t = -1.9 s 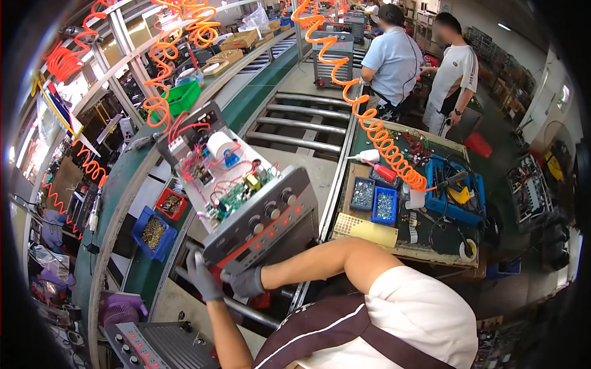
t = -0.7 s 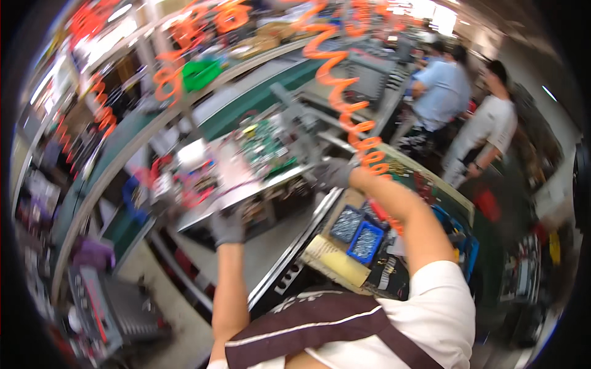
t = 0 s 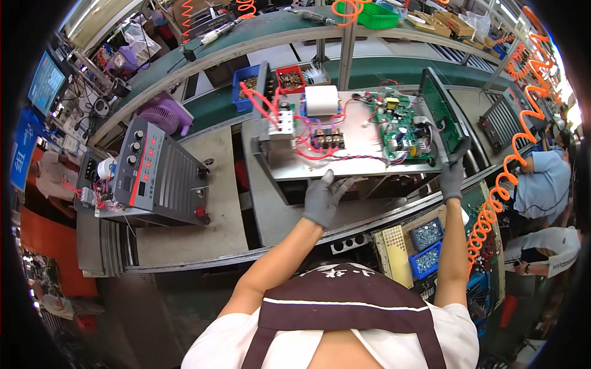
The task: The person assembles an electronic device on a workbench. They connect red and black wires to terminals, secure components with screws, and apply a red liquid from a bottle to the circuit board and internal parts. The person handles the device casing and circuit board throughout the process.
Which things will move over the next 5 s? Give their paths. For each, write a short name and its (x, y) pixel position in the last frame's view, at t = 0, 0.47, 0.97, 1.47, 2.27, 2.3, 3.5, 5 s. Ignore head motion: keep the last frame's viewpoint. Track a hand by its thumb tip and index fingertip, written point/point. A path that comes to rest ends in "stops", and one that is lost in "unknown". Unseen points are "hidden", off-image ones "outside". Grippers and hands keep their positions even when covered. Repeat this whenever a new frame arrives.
open gray electronic device chassis: (356, 137) (336, 155) (329, 152) (328, 151) (329, 152) (323, 154) stops
bunch of thick red wires: (264, 103) (264, 103) (264, 103) (237, 133) (247, 130) (248, 129) (232, 146) (229, 142)
left hand: (329, 171)/(335, 168) (282, 224)/(298, 228) (240, 163)/(219, 133) (238, 154)/(233, 145) (241, 143)/(239, 123) (242, 141)/(239, 120) (204, 110)/(209, 108) (204, 105)/(208, 107)
right hand: (446, 164)/(456, 149) (432, 170)/(445, 152) (436, 178)/(450, 163) (367, 175)/(364, 168) (342, 114)/(337, 107) (342, 113)/(338, 107) (236, 108)/(237, 105) (227, 117)/(229, 110)

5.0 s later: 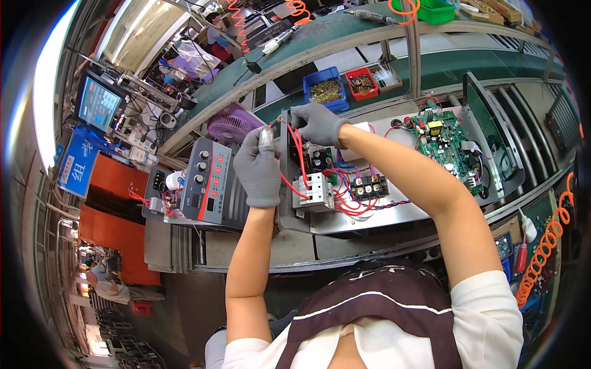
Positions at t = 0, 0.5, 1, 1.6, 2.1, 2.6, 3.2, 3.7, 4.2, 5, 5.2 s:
bunch of thick red wires: (298, 161) (292, 172) (288, 172) (300, 159) (298, 163) stops
left hand: (267, 130)/(273, 131) (297, 129)/(291, 129) (292, 131)/(289, 132) (300, 127)/(302, 121) (324, 119)/(329, 116) (476, 283)/(478, 280) (479, 291)/(480, 289) (479, 291)/(479, 289) (472, 290)/(472, 294) (370, 260)/(373, 264) (365, 255)/(367, 263)
right hand: (295, 135)/(297, 127) (311, 132)/(296, 126) (306, 141)/(299, 132) (334, 109)/(326, 100) (478, 279)/(480, 274) (491, 250)/(493, 246) (502, 250)/(499, 249) (492, 254)/(492, 252) (508, 250)/(506, 247) (499, 254)/(503, 249) (492, 255)/(494, 251)

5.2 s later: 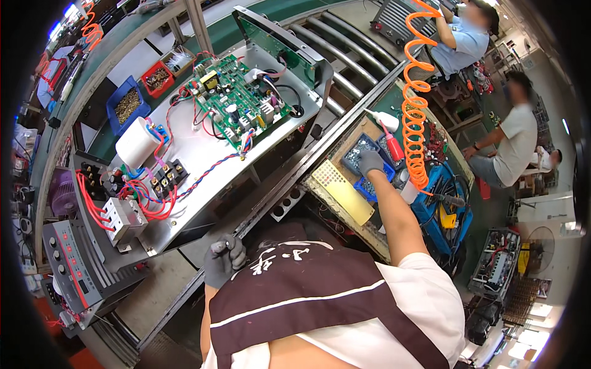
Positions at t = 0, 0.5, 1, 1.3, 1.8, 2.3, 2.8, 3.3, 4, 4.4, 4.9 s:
left hand: (221, 243)/(229, 248) (225, 240)/(231, 246) (236, 236)/(242, 242) (242, 232)/(248, 238) (243, 203)/(265, 205) (172, 239)/(187, 233) (107, 274)/(114, 271) (119, 256)/(121, 243) (124, 256)/(126, 244) stops
right hand: (361, 160)/(361, 156) (358, 157)/(360, 157) (363, 155)/(364, 154) (365, 154)/(366, 155) (275, 189)/(273, 189) (184, 227)/(175, 220) (103, 173)/(105, 169) (104, 180)/(104, 173) (101, 167)/(99, 162) (99, 175)/(99, 167) (98, 175)/(103, 171)

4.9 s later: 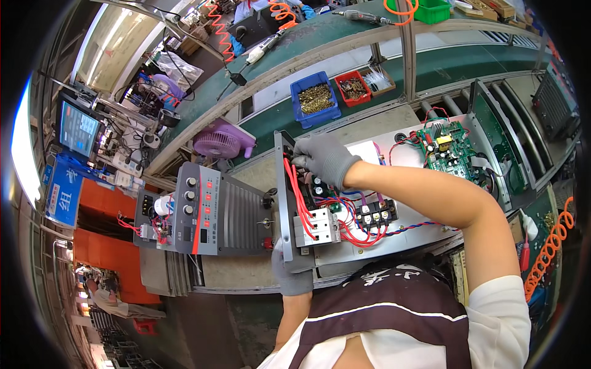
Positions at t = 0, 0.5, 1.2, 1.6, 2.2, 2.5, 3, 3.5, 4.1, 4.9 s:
handful of small silver nuts: hidden hidden hidden hidden (252, 181) (260, 177) (264, 200) hidden hidden hidden
left hand: (284, 242)/(292, 233) (282, 244)/(290, 233) (296, 245)/(299, 233) (301, 246)/(300, 237) (209, 189)/(244, 159) (219, 177)/(248, 151) (237, 188)/(254, 180) (251, 194)/(265, 190) (264, 193)/(274, 190) (267, 192)/(276, 191)
right hand: (294, 163)/(299, 162) (296, 157)/(297, 151) (293, 158)/(303, 146) (294, 158)/(299, 151) (282, 141)/(281, 137) (262, 172)/(254, 168) (301, 145)/(304, 138) (297, 152)/(304, 147) (306, 150)/(312, 152) (309, 150)/(317, 151)

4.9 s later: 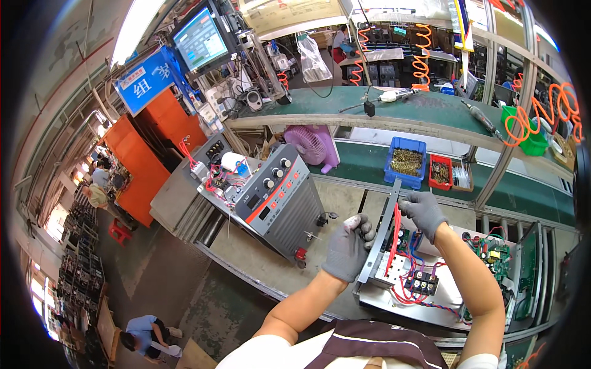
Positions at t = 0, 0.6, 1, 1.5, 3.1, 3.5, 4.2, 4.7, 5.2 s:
handful of small silver nuts: hidden hidden hidden hidden hidden hidden (350, 215) (372, 200) (355, 219)
left hand: (355, 217)/(363, 221) (354, 217)/(359, 222) (353, 216)/(358, 220) (351, 216)/(357, 221) (353, 219)/(358, 224) (353, 218)/(358, 223) (330, 191)/(353, 191) (344, 176)/(376, 174) (341, 193)/(356, 197)
right hand: (399, 204)/(401, 209) (396, 206)/(397, 209) (395, 204)/(399, 201) (393, 205)/(397, 201) (391, 204)/(395, 204) (391, 204)/(394, 202) (398, 189)/(398, 203) (376, 204)/(374, 196) (398, 208)/(403, 204)

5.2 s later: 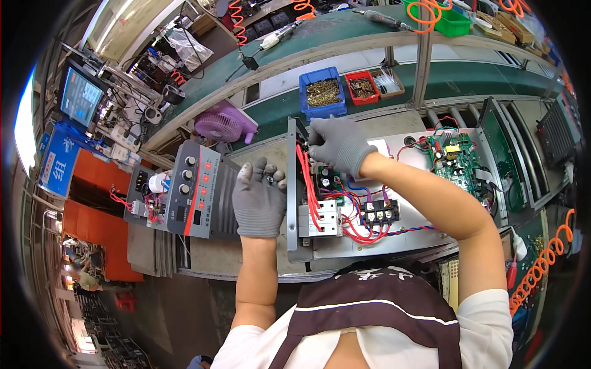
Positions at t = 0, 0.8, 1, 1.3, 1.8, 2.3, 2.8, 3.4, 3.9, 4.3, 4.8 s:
handful of small silver nuts: (271, 181) hidden hidden hidden hidden (269, 169) hidden hidden hidden hidden hidden
left hand: (243, 164)/(261, 159) (261, 168)/(270, 166) (262, 169)/(271, 166) (263, 169)/(272, 166) (262, 168)/(270, 165) (234, 161)/(262, 144) (246, 183)/(243, 144) (319, 232)/(245, 200) (319, 227)/(250, 197) (309, 228)/(258, 194) (308, 227)/(264, 192)
right hand: (313, 147)/(317, 140) (310, 153)/(311, 146) (309, 153)/(311, 146) (308, 152)/(313, 147) (306, 149)/(316, 151) (292, 143)/(294, 134) (297, 131)/(304, 123) (312, 160)/(317, 152) (317, 158)/(320, 152) (306, 156)/(314, 152) (321, 128)/(333, 115)

